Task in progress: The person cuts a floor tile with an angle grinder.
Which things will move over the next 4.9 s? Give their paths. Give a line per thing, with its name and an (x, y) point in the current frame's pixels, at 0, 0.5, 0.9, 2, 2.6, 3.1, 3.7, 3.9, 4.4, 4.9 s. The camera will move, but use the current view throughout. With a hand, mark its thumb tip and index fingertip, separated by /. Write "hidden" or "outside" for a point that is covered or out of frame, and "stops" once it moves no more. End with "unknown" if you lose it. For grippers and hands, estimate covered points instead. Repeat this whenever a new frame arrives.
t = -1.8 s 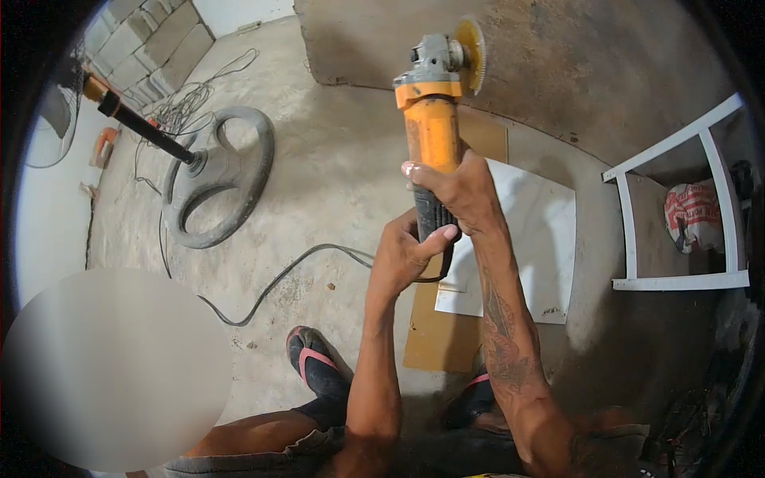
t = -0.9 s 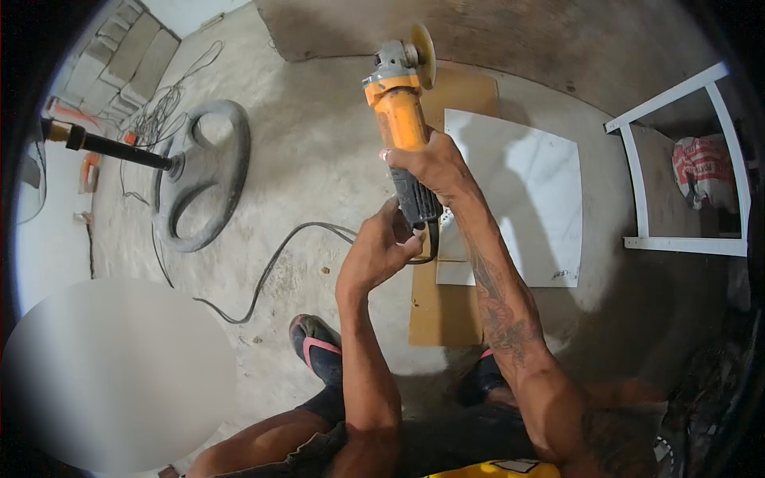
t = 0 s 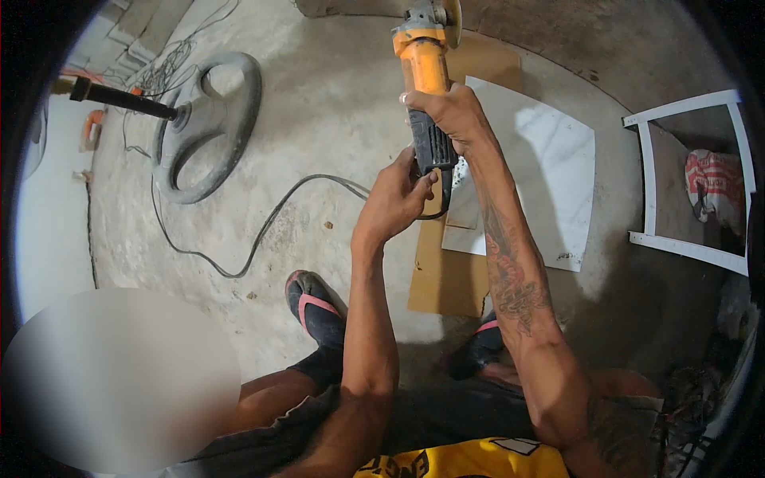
orange and black angle grinder: (428, 86) (426, 87) (422, 88) (427, 90) (418, 88) (394, 74) (396, 83) (374, 91) (344, 97) (304, 139)
left hand: (436, 176)/(429, 163) (432, 178)/(427, 162) (427, 179)/(422, 163) (434, 181)/(429, 160) (428, 178)/(414, 155) (404, 168)/(392, 153) (423, 160)/(411, 170) (419, 174)/(403, 186) (369, 193)/(369, 186) (300, 140)/(319, 134)
right hand: (407, 100)/(416, 103) (406, 102)/(415, 104) (402, 103)/(411, 103) (409, 108)/(420, 108) (407, 92)/(409, 99) (389, 81)/(388, 85) (368, 103)/(386, 104) (359, 126)/(386, 109) (334, 144)/(369, 117) (321, 190)/(340, 158)

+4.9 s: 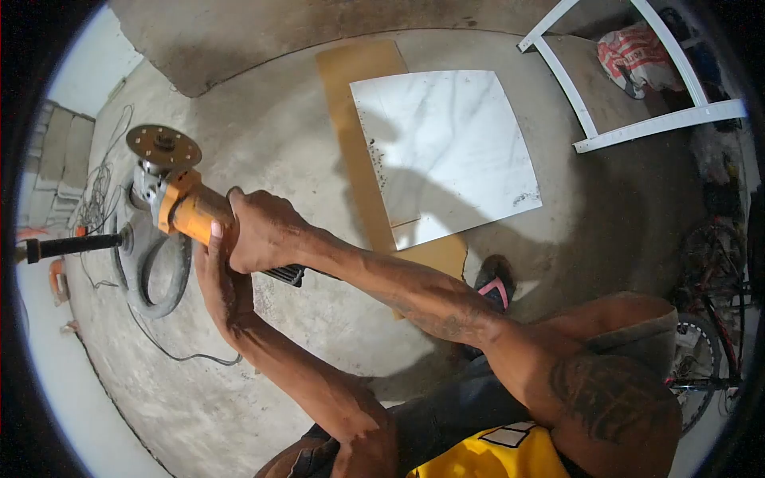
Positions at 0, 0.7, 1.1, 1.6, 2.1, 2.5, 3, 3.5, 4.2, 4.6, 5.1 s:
orange and black angle grinder: (212, 219) (187, 258) (162, 144) (282, 94) (344, 169) (364, 145) (369, 126) (366, 111) (359, 108) stops
left hand: (205, 222)/(222, 208) (183, 245)/(186, 232) (158, 187)/(189, 170) (309, 211)/(317, 174) (368, 236)/(368, 223) (347, 180)/(363, 177) (388, 120)/(380, 127) (381, 102)/(372, 108) (372, 99)/(364, 108) stops
right hand: (243, 251)/(248, 218) (223, 298)/(232, 250) (163, 193)/(190, 181) (254, 160)/(283, 142) (338, 208)/(354, 195) (362, 183)/(373, 175) (363, 164)/(371, 160) (365, 152)/(386, 137) (357, 141)/(379, 129) stops

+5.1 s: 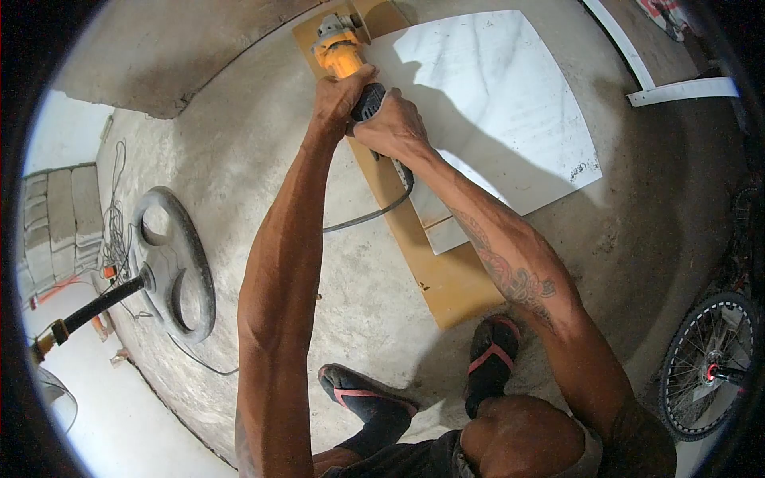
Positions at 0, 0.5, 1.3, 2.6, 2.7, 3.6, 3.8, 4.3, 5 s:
orange and black angle grinder: (356, 82) (357, 81) (358, 84) (365, 96) (365, 96) (372, 113) (374, 115) (372, 110) (373, 108)
left hand: (372, 70)/(361, 84) (371, 66)/(362, 79) (374, 69)/(363, 82) (380, 85)/(369, 96) (381, 86)/(370, 99) (389, 103)/(380, 114) (390, 105)/(385, 115) (389, 100)/(384, 108) (392, 99)/(385, 106)
right hand: (358, 129)/(388, 108) (357, 129)/(386, 107) (358, 132)/(386, 108) (360, 148)/(391, 129) (366, 150)/(393, 129) (372, 172)/(401, 143) (380, 171)/(406, 143) (380, 165)/(406, 139) (383, 164)/(407, 139)

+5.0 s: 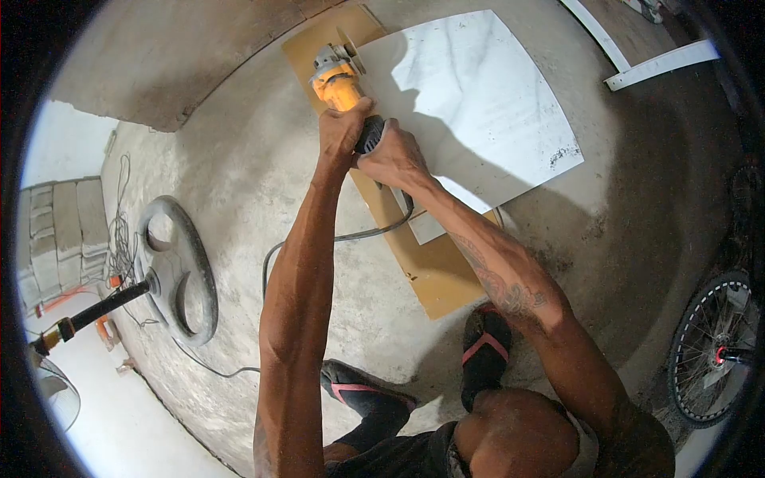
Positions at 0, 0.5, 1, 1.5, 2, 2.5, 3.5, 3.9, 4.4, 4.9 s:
orange and black angle grinder: (353, 111) (353, 111) (353, 110) (353, 110) (354, 114) (357, 121) (366, 132) (371, 139) (375, 147) (381, 158)
left hand: (369, 102)/(365, 109) (367, 102)/(364, 110) (367, 101)/(364, 110) (367, 100)/(363, 110) (368, 104)/(364, 114) (372, 111)/(368, 121) (383, 126)/(377, 134) (386, 133)/(381, 141) (391, 140)/(385, 148) (397, 152)/(391, 159)
right hand: (364, 160)/(386, 138) (362, 161)/(386, 137) (365, 159)/(386, 138) (365, 159)/(387, 136) (366, 163)/(387, 140) (367, 174)/(389, 149) (375, 189)/(394, 166) (379, 197)/(397, 170) (385, 203)/(406, 180) (386, 217)/(409, 186)

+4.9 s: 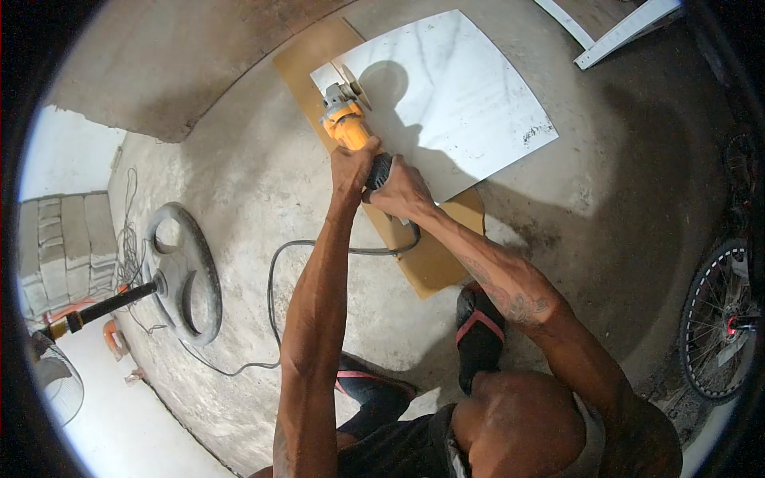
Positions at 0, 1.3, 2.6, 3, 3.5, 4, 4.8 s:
orange and black angle grinder: (361, 147) (373, 165) (386, 186) (391, 193) (397, 202) (402, 210) (412, 227)
left hand: (375, 141)/(372, 149) (389, 162)/(384, 166) (404, 182)/(393, 184) (406, 189)/(395, 191) (413, 200)/(399, 200) (420, 208)/(405, 206) (431, 223)/(413, 219)
right hand: (368, 198)/(389, 170) (375, 221)/(398, 191) (390, 241)/(412, 211) (397, 250)/(420, 219) (401, 259)/(420, 220) (401, 263)/(408, 231) (421, 280)/(433, 246)

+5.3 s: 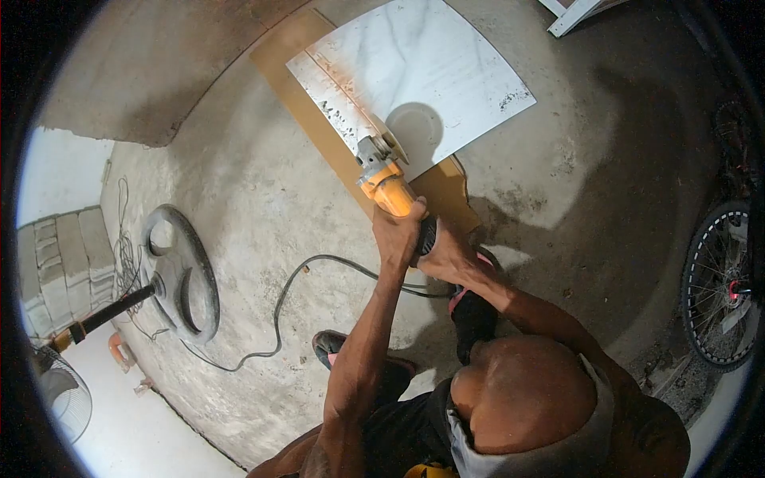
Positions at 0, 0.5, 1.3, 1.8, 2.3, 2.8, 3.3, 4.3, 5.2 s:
orange and black angle grinder: (402, 207) (404, 209) (392, 193) (322, 109) (297, 77) (298, 77) (298, 77) (299, 81) (303, 86)
left hand: (419, 200)/(404, 199) (423, 203)/(406, 203) (410, 188)/(394, 187) (338, 100)/(335, 107) (307, 66)/(305, 77) (308, 66)/(307, 78) (309, 64)/(305, 78) (311, 68)/(309, 81) (316, 75)/(313, 86)
right hand: (410, 258)/(420, 223) (411, 263)/(427, 224) (409, 248)/(415, 212) (337, 154)/(345, 132) (311, 111)/(316, 100) (309, 113)/(313, 98) (307, 112)/(312, 97) (308, 115)/(316, 102) (313, 122)/(319, 104)

